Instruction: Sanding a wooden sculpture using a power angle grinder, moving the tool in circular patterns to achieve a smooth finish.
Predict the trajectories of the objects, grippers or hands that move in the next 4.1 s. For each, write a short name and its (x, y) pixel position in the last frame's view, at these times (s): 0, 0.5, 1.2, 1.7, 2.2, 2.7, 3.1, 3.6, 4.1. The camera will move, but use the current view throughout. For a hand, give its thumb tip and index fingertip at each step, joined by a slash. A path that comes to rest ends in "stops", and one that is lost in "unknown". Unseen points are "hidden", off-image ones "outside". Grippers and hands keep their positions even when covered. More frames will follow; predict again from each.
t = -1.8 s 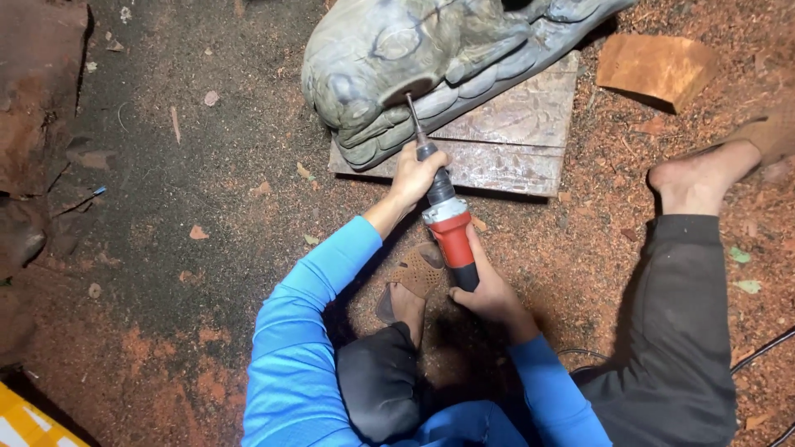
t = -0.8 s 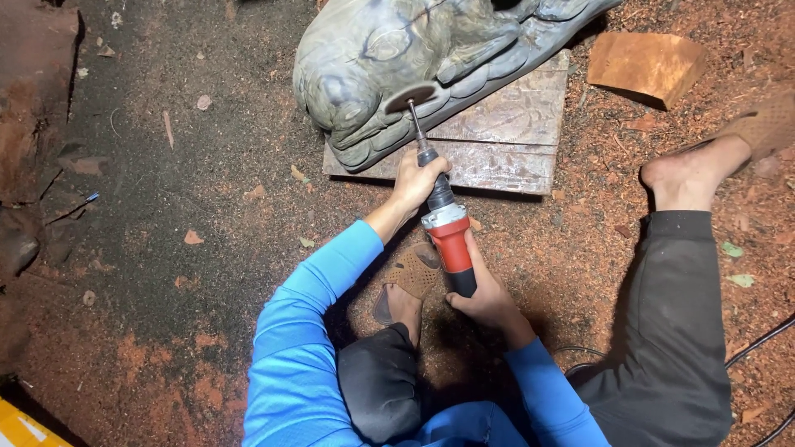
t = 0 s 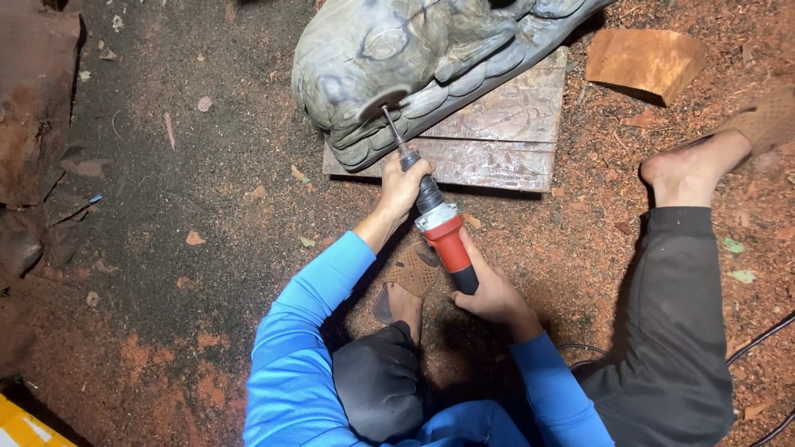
red and black grinder with sanding disc: (437, 220) (486, 202) (502, 197) (508, 201) (508, 200) (501, 200) (434, 192) (393, 189) (391, 176)
left hand: (441, 163)/(428, 155) (486, 145)/(480, 152) (485, 146)/(487, 150) (499, 144)/(495, 142) (499, 146)/(493, 138) (494, 145)/(488, 139) (452, 125)/(441, 128) (401, 125)/(400, 131) (399, 105)/(397, 113)
right hand: (447, 297)/(459, 229) (497, 287)/(511, 211) (545, 284)/(535, 205) (542, 287)/(541, 210) (542, 289)/(542, 211) (530, 286)/(534, 209) (423, 283)/(458, 205) (395, 273)/(420, 204) (389, 260)/(422, 185)

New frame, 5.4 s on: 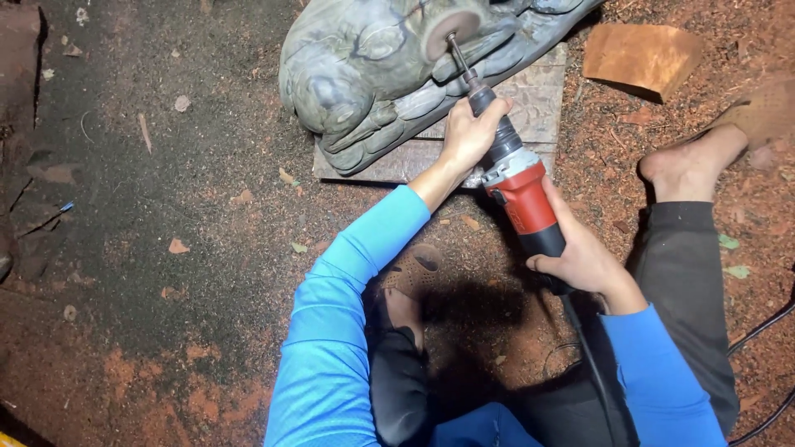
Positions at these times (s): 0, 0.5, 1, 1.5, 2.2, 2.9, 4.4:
red and black grinder with sanding disc: (511, 170) (515, 169) (518, 176) (522, 176) (528, 176) (522, 173) (450, 180)
left hand: (519, 104)/(507, 116) (521, 104)/(509, 117) (523, 111)/(506, 122) (532, 111)/(516, 122) (535, 113)/(517, 121) (531, 110)/(513, 117) (488, 118)/(471, 116)
right hand: (524, 265)/(542, 174) (523, 264)/(542, 175) (528, 271)/(548, 180) (528, 270)/(551, 179) (529, 271)/(558, 180) (523, 267)/(551, 177) (426, 249)/(469, 196)

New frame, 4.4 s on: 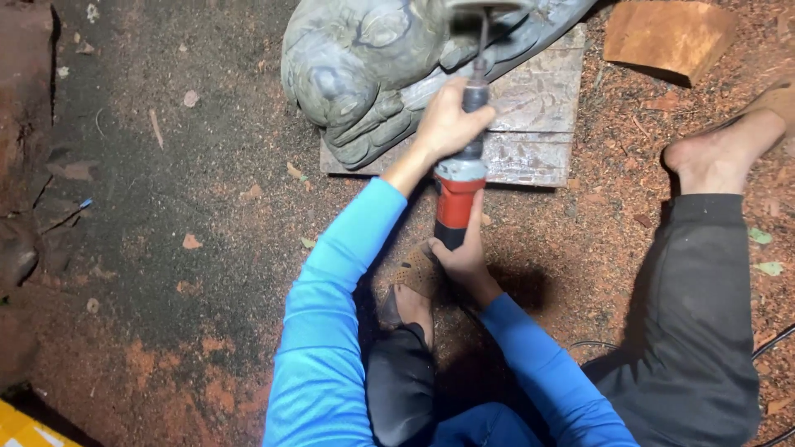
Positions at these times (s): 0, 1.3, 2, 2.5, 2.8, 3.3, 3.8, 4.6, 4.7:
red and black grinder with sanding disc: (461, 173) (510, 170) (488, 172) (456, 171) (444, 170) (428, 153) (477, 162) (485, 163) (488, 163)
left hand: (501, 107)/(483, 105) (531, 107)/(515, 111) (512, 113)/(493, 94) (490, 113)/(474, 97) (482, 112)/(465, 96) (445, 82)/(432, 79) (509, 100)/(489, 90) (502, 89)/(486, 95) (503, 92)/(488, 93)
right hand: (436, 243)/(480, 189) (505, 253)/(538, 179) (464, 245)/(514, 178) (419, 247)/(478, 182) (409, 248)/(468, 186) (421, 245)/(457, 168) (455, 245)/(507, 174) (484, 254)/(517, 177) (485, 258)/(519, 178)

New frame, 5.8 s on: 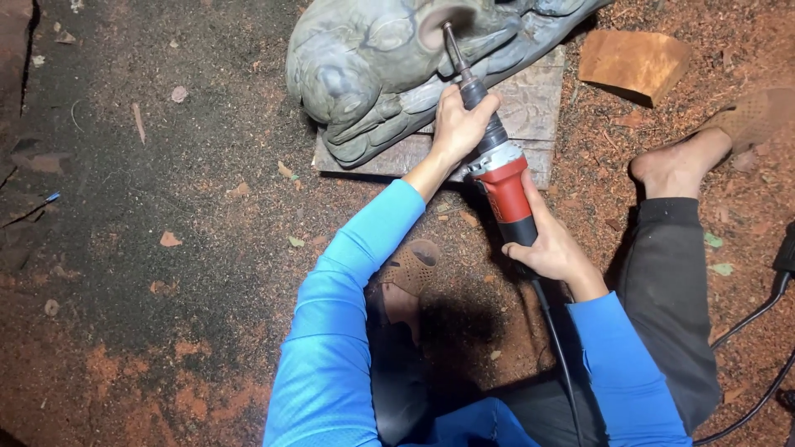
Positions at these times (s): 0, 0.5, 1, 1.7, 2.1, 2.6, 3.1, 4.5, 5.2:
red and black grinder with sanding disc: (497, 160) (505, 141) (491, 133) (423, 107) (469, 171) (603, 204) (552, 228) (461, 259) (465, 259)
grey-green carved wooden animal sculpture: (422, 46) (422, 46) (422, 46) (422, 46) (422, 46) (460, 20) (460, 53) (445, 80) (445, 80)
left hand: (503, 100)/(483, 104) (512, 66)/(487, 67) (490, 65)/(482, 79) (411, 31)/(412, 38) (466, 94)/(455, 110) (357, 34)/(324, 9) (359, 123)/(342, 105) (497, 223)/(484, 217) (504, 224)/(473, 205)
right hand: (500, 249)/(521, 170) (513, 236)/(538, 150) (505, 236)/(526, 144) (454, 215)/(459, 111) (456, 267)/(507, 183) (542, 319)/(597, 230) (517, 340)/(584, 255) (443, 347)/(493, 276) (438, 343)/(495, 277)

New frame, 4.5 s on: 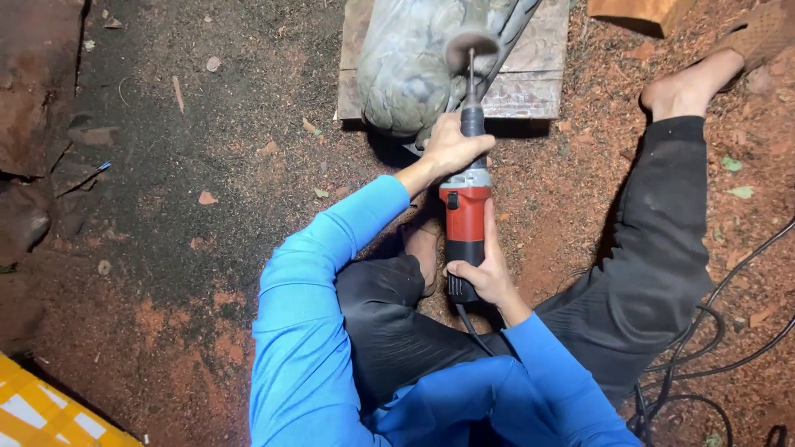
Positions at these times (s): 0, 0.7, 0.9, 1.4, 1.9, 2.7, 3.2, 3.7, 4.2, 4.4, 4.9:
red and black grinder with sanding disc: (466, 183) (470, 185) (471, 187) (459, 183) (430, 181) (457, 217) (471, 220) (466, 214) (467, 218) (466, 208) (478, 225)
left hand: (499, 147)/(487, 145) (505, 149)/(477, 138) (503, 146)/(479, 137) (481, 139)/(463, 130) (425, 136)/(437, 131) (435, 162)/(440, 164) (460, 172)/(461, 149) (432, 166)/(454, 146) (426, 176)/(455, 145) (427, 162)/(457, 137) (430, 184)/(467, 150)
right hand: (452, 262)/(496, 196) (446, 261)/(498, 198) (446, 264)/(496, 198) (449, 265)/(486, 194) (432, 252)/(437, 195) (502, 317)/(494, 264) (507, 319)/(501, 264) (528, 313)/(512, 248) (542, 321)/(519, 252) (536, 317)/(514, 244) (564, 339)/(537, 262)

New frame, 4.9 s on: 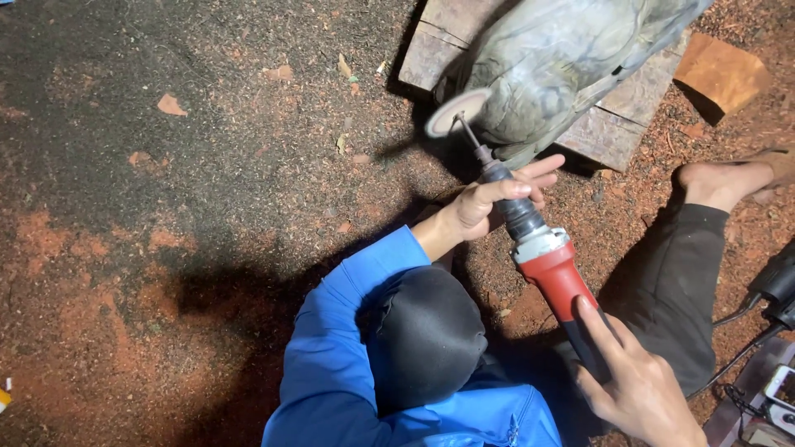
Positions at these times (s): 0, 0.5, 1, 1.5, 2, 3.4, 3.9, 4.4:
red and black grinder with sanding disc: (542, 247) (552, 260) (540, 237) (552, 245) (557, 241) (411, 221) (385, 234) (360, 247)
left hand: (525, 192)/(556, 160) (528, 206)/(565, 186) (526, 179)/(553, 154) (535, 185)/(563, 155) (549, 172)/(574, 156) (399, 168)/(411, 163) unknown
right hand: (587, 379)/(587, 302) (605, 395)/(600, 316) (577, 368)/(586, 290) (593, 384)/(596, 304) (581, 379)/(596, 304) outside outside (680, 211)/(747, 179)

